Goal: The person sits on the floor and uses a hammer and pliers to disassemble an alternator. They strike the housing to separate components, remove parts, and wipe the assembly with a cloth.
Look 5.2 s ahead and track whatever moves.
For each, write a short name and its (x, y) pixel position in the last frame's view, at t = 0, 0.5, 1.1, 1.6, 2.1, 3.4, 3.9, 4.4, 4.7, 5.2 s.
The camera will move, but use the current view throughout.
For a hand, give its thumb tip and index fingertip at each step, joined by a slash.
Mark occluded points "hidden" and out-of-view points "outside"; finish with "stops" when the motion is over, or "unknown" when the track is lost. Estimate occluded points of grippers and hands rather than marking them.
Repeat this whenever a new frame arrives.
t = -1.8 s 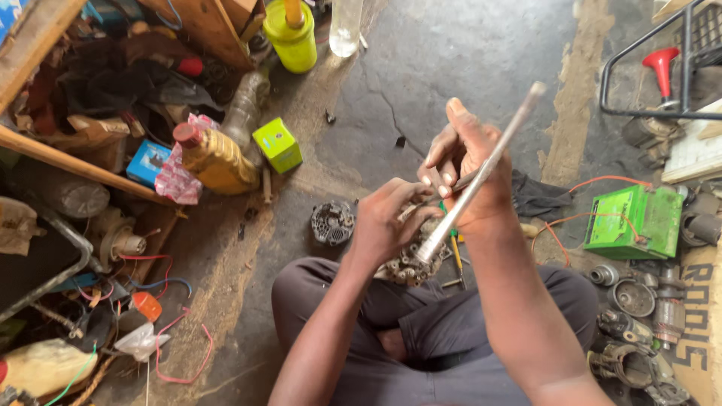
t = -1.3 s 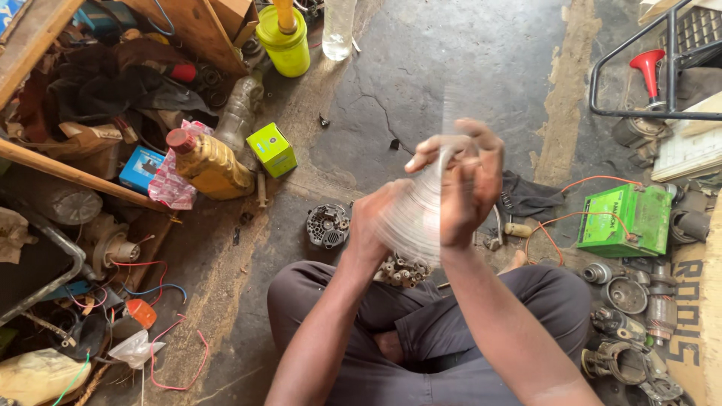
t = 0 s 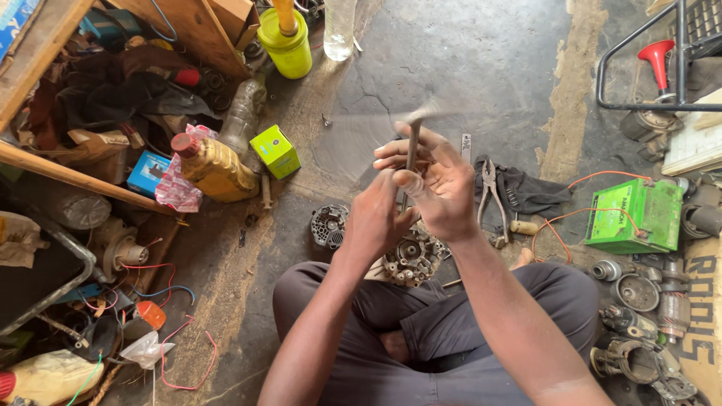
metal T-handle socket wrench: (410, 161) (412, 158) (451, 171) (544, 147) (549, 157) (503, 163) (493, 175) (491, 160) (475, 156) (453, 201)
silver alternator: (408, 255) (408, 255) (405, 252) (412, 253) (419, 233) (411, 232) (411, 232) (413, 239) (413, 237) (399, 247)
left hand: (414, 212)/(402, 180) (407, 205)/(407, 190) (406, 209)/(399, 196) (399, 224)/(413, 215) (409, 204)/(414, 196) (487, 276)/(495, 255) (404, 284)/(362, 226) (406, 277)/(379, 252) (401, 276)/(380, 248) (381, 273)/(370, 245)
right hand: (402, 172)/(406, 125) (393, 173)/(395, 133) (404, 170)/(401, 146) (554, 121)/(502, 141) (573, 137)/(529, 147) (499, 137)/(493, 147) (482, 168)/(483, 160) (486, 169)/(490, 161) (478, 172)/(481, 162) (463, 214)/(453, 215)

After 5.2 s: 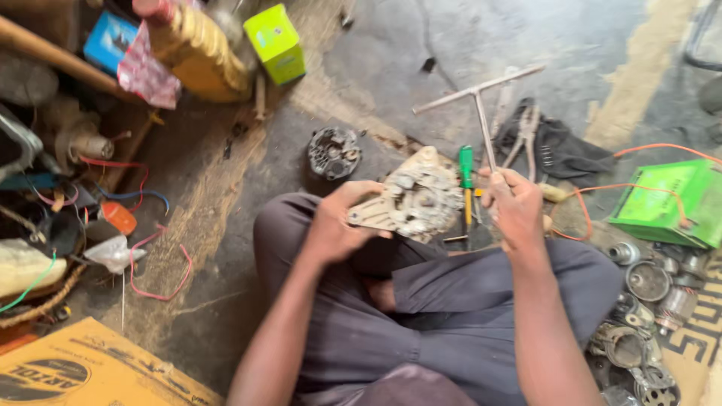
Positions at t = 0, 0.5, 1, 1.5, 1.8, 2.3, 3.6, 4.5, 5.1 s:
metal T-handle socket wrench: (490, 156) (502, 172) (487, 197) (497, 199) (497, 196) (521, 212) (518, 246) (487, 272) (495, 204)
silver alternator: (417, 201) (410, 193) (433, 206) (438, 203) (436, 201) (445, 205) (443, 201) (457, 208) (448, 193)
left hand: (390, 225)/(383, 190) (379, 235)/(380, 167) (396, 239)/(432, 142) (429, 243)/(482, 165) (425, 236)/(467, 164) (423, 240)/(469, 166) (425, 237)/(451, 158) (428, 260)/(477, 150) (414, 230)/(413, 137)
right hand: (497, 174)/(485, 172) (492, 193)/(490, 171) (488, 213)/(485, 189) (493, 222)/(492, 197) (493, 227)/(493, 199) (521, 244)/(520, 221) (505, 294)/(507, 272) (476, 291)/(468, 268) (463, 229)/(480, 203)

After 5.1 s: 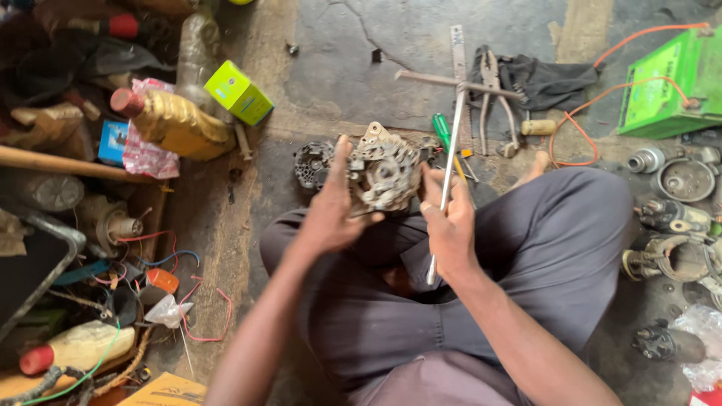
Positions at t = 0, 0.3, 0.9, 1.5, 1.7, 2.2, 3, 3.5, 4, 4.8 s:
metal T-handle socket wrench: (450, 164) (435, 112) (380, 94) (485, 155) (486, 204) (475, 237) (493, 243) (512, 241) (470, 235) (510, 262)
silver alternator: (384, 173) (375, 168) (366, 169) (382, 183) (385, 185) (395, 187) (401, 178) (403, 177) (401, 158) (413, 156)
left hand: (383, 216)/(338, 138) (418, 216)/(343, 176) (417, 235)/(344, 189) (359, 212)/(421, 130) (352, 216)/(422, 137) (356, 208)/(416, 144) (396, 205)/(391, 125) (399, 201)/(372, 119) (399, 174)/(361, 104) (409, 176)/(373, 115)
right hand: (431, 198)/(437, 168) (421, 155)/(418, 125) (383, 135)/(376, 113) (465, 178)/(477, 143) (476, 222)/(486, 193) (472, 260)/(473, 234) (489, 269)/(477, 277) (497, 266)/(484, 281) (490, 268)/(480, 272) (491, 262)/(481, 268)

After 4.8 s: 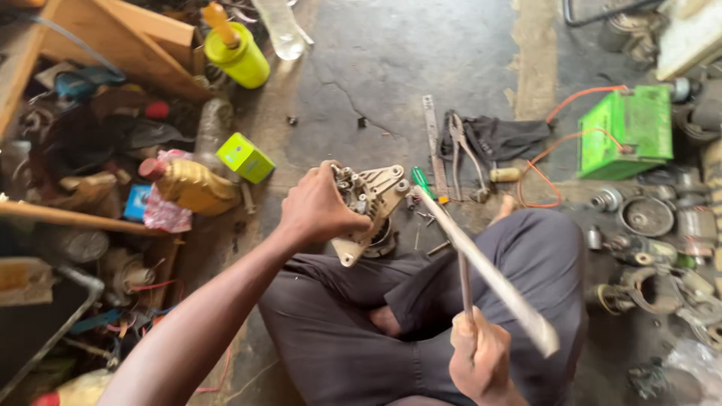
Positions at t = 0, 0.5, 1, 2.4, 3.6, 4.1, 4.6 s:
metal T-handle socket wrench: (467, 302) (470, 282) (443, 280) (462, 274) (412, 183) (350, 162) (425, 186)
silver alternator: (361, 206) (362, 206) (366, 216) (365, 210) (346, 216) (345, 219) (350, 222)
left hand: (364, 225)/(334, 175) (365, 226)/(333, 175) (371, 231)/(345, 172) (370, 231)/(336, 175) (347, 221)/(333, 182) (355, 231)/(308, 204) (326, 264)/(375, 194)
right hand: (449, 303)/(443, 310) (460, 314)/(457, 319) (448, 298)/(443, 300) (461, 296)/(458, 318) (385, 224)/(386, 217) (352, 196)/(348, 194) (410, 209)/(404, 208)

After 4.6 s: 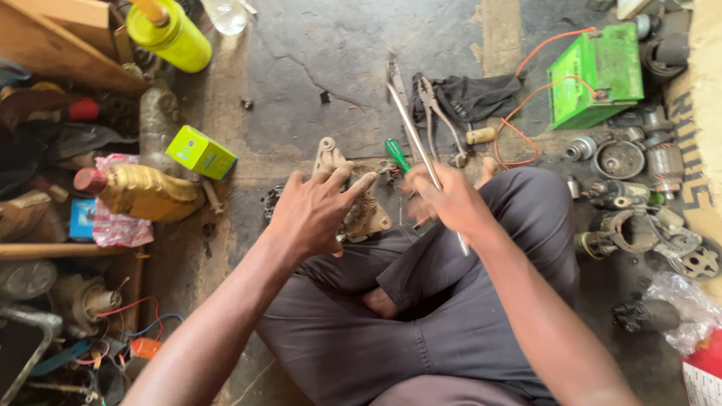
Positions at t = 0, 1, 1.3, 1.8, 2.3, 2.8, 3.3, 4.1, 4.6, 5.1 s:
metal T-handle socket wrench: (423, 156) (474, 257) (451, 267) (451, 281) (503, 269) (428, 258) (468, 229) (433, 110) (440, 68) (446, 75)
silver alternator: (350, 205) (356, 208) (356, 208) (353, 207) (354, 209) (359, 210) (364, 198) (344, 201) stops
left hand: (331, 253)/(373, 171) (319, 251)/(378, 190) (323, 219)/(397, 199) (315, 235)/(388, 207) (329, 249)/(360, 169) (341, 248)/(359, 164) (352, 246)/(362, 165) (363, 264)/(324, 199) (287, 342)/(239, 312) (295, 226)/(268, 188)
right hand: (411, 182)/(402, 182) (475, 282)/(464, 278) (465, 297)/(450, 286) (457, 307)/(451, 315) (486, 302)/(476, 320) (456, 286)/(451, 295) (481, 263)/(474, 284) (431, 138)/(422, 132) (439, 89)/(441, 75) (435, 122)/(446, 107)

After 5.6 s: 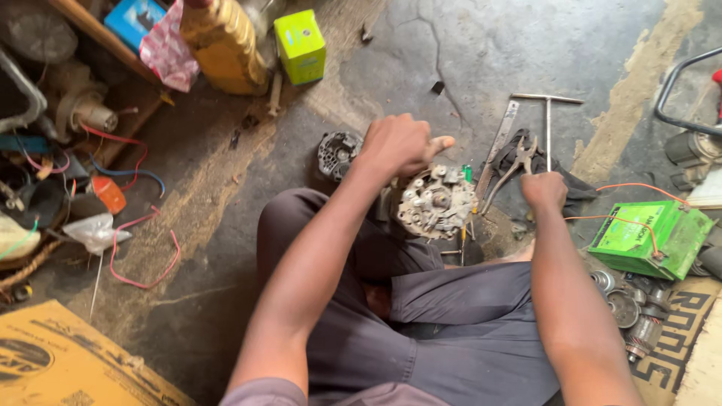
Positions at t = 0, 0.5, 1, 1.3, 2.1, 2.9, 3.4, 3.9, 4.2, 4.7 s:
silver alternator: (433, 201) (425, 193) (417, 181) (414, 186) (417, 190) (425, 192) (422, 191) (423, 204) (410, 199) (404, 181)
steel pliers: (521, 161) (574, 178) (548, 175) (509, 189) (489, 199) (546, 201) (528, 211) (526, 254) (511, 213) (501, 219)
left hand: (452, 141)/(412, 154) (428, 135)/(392, 149) (387, 126)/(400, 126) (377, 111)/(392, 130) (390, 117)/(396, 140) (384, 115)/(398, 137) (384, 118)/(397, 138) (389, 125)/(403, 148) (373, 128)/(388, 148) (344, 144)/(368, 155)
right hand: (530, 179)/(538, 184) (567, 174)/(561, 181) (549, 184)/(543, 182) (502, 204)/(501, 196) (486, 237)/(483, 218) (547, 259)/(547, 253) (540, 256)/(542, 252) (527, 258)/(534, 257) (512, 255)/(518, 255) (495, 256)/(503, 255)

